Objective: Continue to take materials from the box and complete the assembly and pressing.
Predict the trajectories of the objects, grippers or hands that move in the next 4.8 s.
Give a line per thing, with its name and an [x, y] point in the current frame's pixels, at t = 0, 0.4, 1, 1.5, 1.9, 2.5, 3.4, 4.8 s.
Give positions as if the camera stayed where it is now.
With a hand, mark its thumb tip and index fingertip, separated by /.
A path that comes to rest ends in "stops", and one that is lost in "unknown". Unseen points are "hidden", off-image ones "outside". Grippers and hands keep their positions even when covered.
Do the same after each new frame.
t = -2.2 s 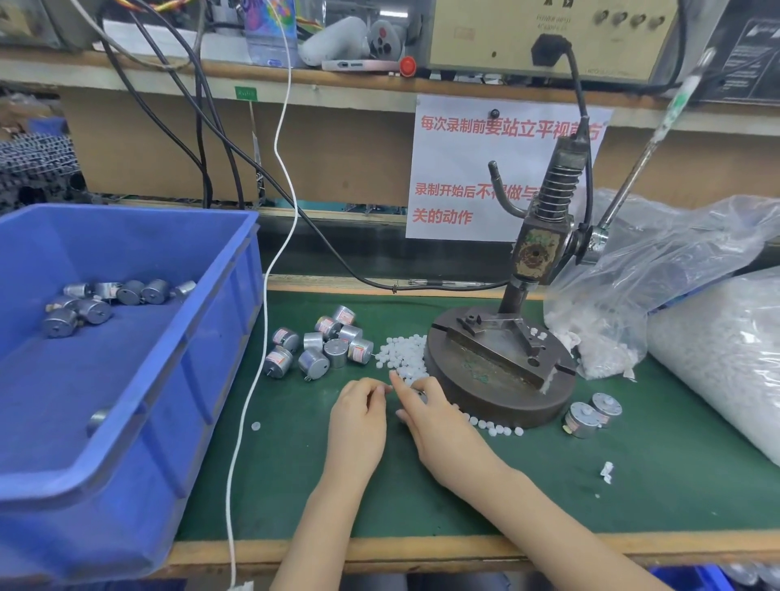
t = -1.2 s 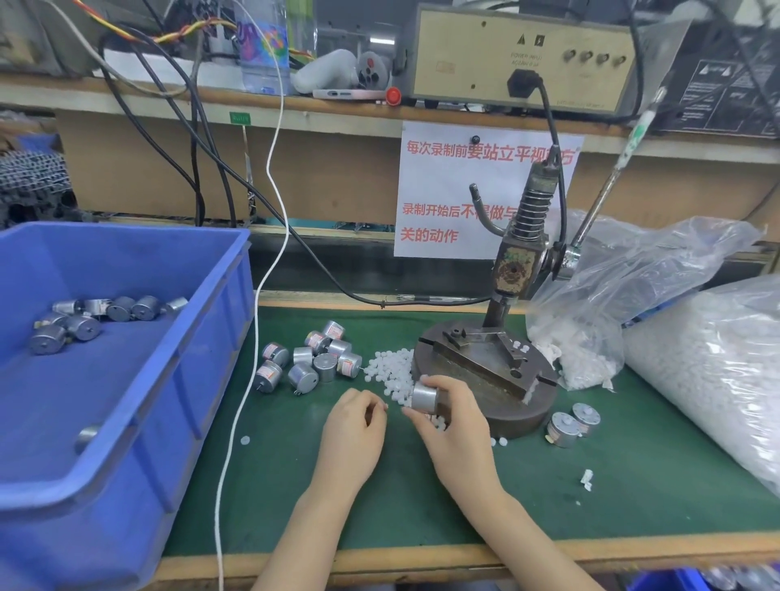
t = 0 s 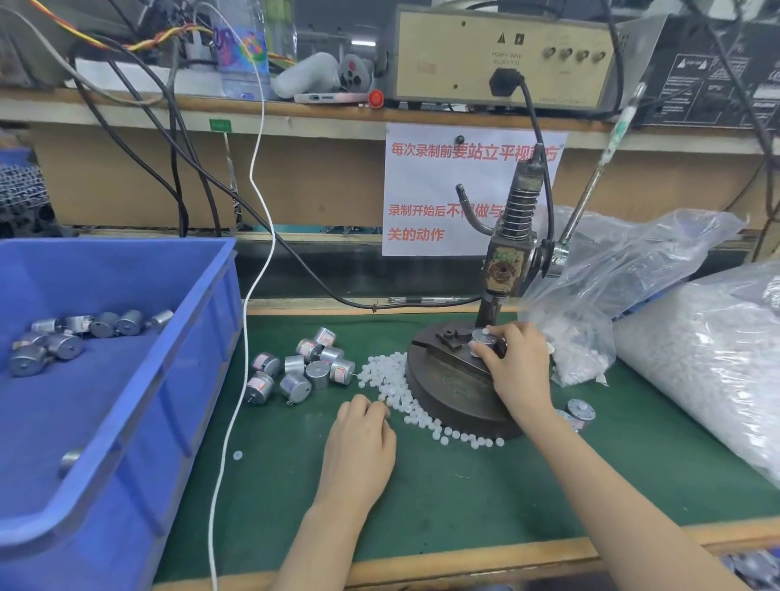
press lever handle: [601, 168] [601, 168] [629, 202] [626, 189] [602, 167] stops
small silver motor: [483, 342] [483, 344] [483, 344] [483, 344] [483, 340] [534, 435] [545, 433] [545, 433]
small silver motor: [341, 372] [341, 372] [341, 372] [341, 372] [341, 372] [341, 372] [343, 373] [404, 398]
left hand: [381, 410]/[387, 405] [414, 424]/[413, 389] [400, 422]/[399, 416] [398, 416]/[396, 416] [401, 418]/[397, 420] [401, 422]/[393, 427] [378, 418]/[383, 408] [398, 424]/[392, 426]
right hand: [474, 342]/[492, 333] [534, 309]/[570, 270] [560, 211]/[564, 236] [549, 273]/[568, 236] [472, 339]/[480, 319] [514, 440]/[518, 412] [339, 368]/[337, 343] [388, 402]/[397, 372]

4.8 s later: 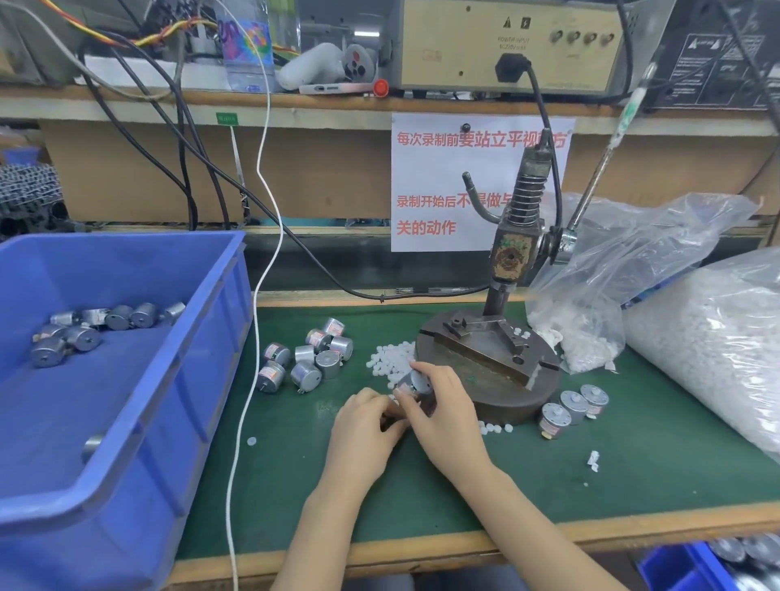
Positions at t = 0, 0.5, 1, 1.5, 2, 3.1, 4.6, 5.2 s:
press lever handle: [611, 149] [611, 149] [611, 149] [611, 149] [611, 149] [611, 149] [625, 204] [611, 150]
small silver motor: [413, 386] [405, 399] [395, 411] [396, 406] [404, 405] [487, 327] [496, 332] [494, 325]
left hand: [407, 411]/[401, 414] [367, 405]/[383, 402] [361, 406]/[374, 393] [355, 407]/[374, 392] [354, 407]/[368, 394] [370, 406]/[378, 403] [387, 406]/[386, 405] [384, 399]/[394, 396]
right hand: [397, 389]/[405, 361] [391, 399]/[390, 361] [387, 408]/[379, 374] [377, 421]/[367, 382] [385, 410]/[388, 385] [476, 326]/[485, 307] [562, 226]/[579, 228] [473, 321]/[482, 310]

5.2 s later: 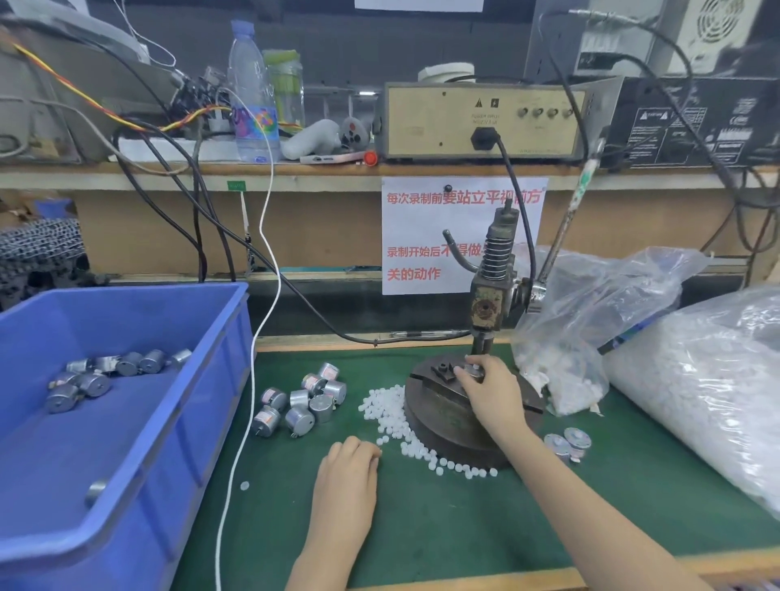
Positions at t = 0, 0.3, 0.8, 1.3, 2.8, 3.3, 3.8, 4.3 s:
small silver motor: [473, 370] [476, 407] [503, 476] [515, 469] [528, 468] stops
small silver motor: [299, 398] [299, 398] [299, 398] [299, 398] [299, 398] [391, 423] [380, 458] [377, 464]
left hand: [372, 443]/[382, 439] [377, 452]/[382, 449] [375, 453]/[372, 454] [376, 455]/[376, 458] [353, 458]/[366, 440] [385, 452]/[378, 457] [357, 440]/[361, 459] [354, 438]/[359, 457]
right hand: [458, 365]/[467, 354] [462, 406]/[466, 383] [482, 491]/[492, 470] [505, 496]/[521, 458] [339, 417]/[339, 394] [378, 422]/[387, 403] [381, 447]/[381, 412] [374, 453]/[372, 413]

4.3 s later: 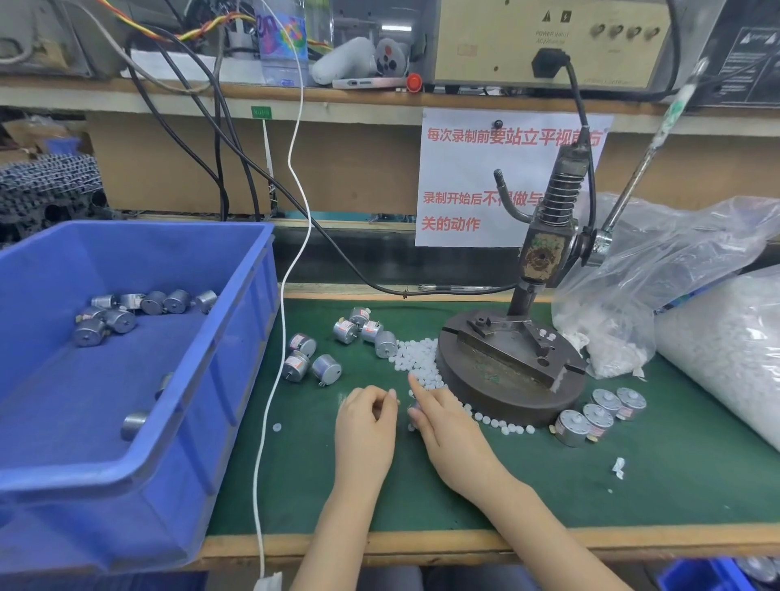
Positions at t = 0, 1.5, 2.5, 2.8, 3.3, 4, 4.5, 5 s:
press lever handle: [650, 154] [650, 154] [650, 154] [651, 151] [671, 186] [652, 152] stops
small silver motor: [417, 414] [467, 440] [515, 329] [516, 331] [516, 331] [516, 331] [511, 360] [553, 436]
left hand: [388, 388]/[394, 407] [390, 393]/[392, 414] [393, 394]/[394, 418] [395, 394]/[394, 420] [394, 394]/[391, 417] [398, 397]/[396, 415] [437, 412]/[434, 376] [414, 398]/[416, 384]
right hand: [409, 404]/[406, 364] [446, 442]/[443, 406] [503, 314]/[549, 291] [587, 267]/[593, 231] [594, 255]/[609, 231] [541, 328]/[559, 297] [498, 365]/[501, 345] [536, 464]/[541, 434]

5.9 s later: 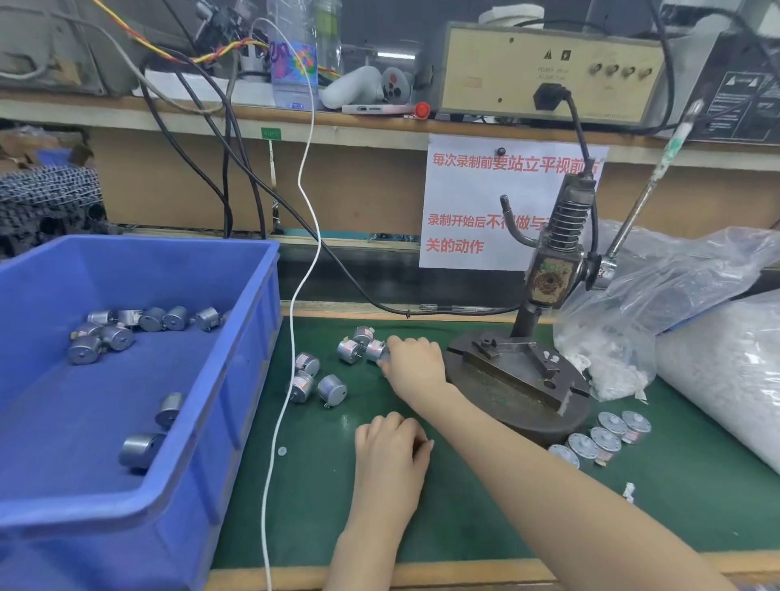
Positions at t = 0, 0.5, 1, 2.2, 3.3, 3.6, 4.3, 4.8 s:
small silver motor: [390, 362] [406, 372] [435, 427] hidden [453, 429] [435, 425] [522, 355] [524, 350]
left hand: [432, 431]/[423, 437] [392, 414]/[396, 428] [392, 415]/[393, 427] [389, 413]/[391, 424] [466, 439]/[449, 415] [444, 424]/[429, 426] [431, 428]/[418, 391] [418, 422]/[409, 395]
right hand: [382, 353]/[395, 346] [389, 377]/[404, 365] [421, 424]/[419, 386] [408, 429]/[408, 386] [452, 395]/[440, 433] [446, 445]/[424, 401] [498, 358]/[510, 337] [502, 344]/[529, 325]

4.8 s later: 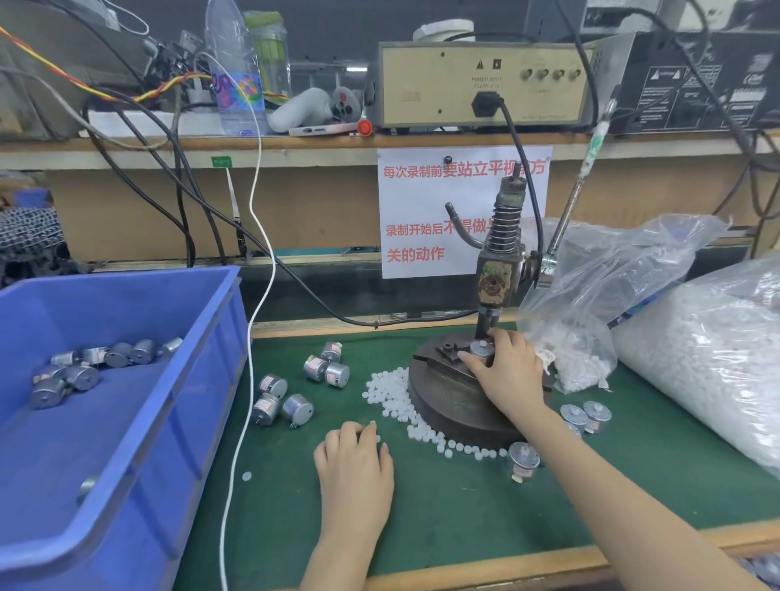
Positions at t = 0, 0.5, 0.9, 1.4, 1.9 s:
press lever handle: [581, 178] [584, 172] [596, 228] [581, 183] [581, 183]
left hand: [382, 433]/[375, 407] [381, 433]/[386, 430] [388, 434]/[386, 435] stops
right hand: [463, 347]/[490, 326] [544, 232]/[557, 204] [542, 259]/[551, 255] [550, 329]/[559, 286] [471, 356]/[469, 337]

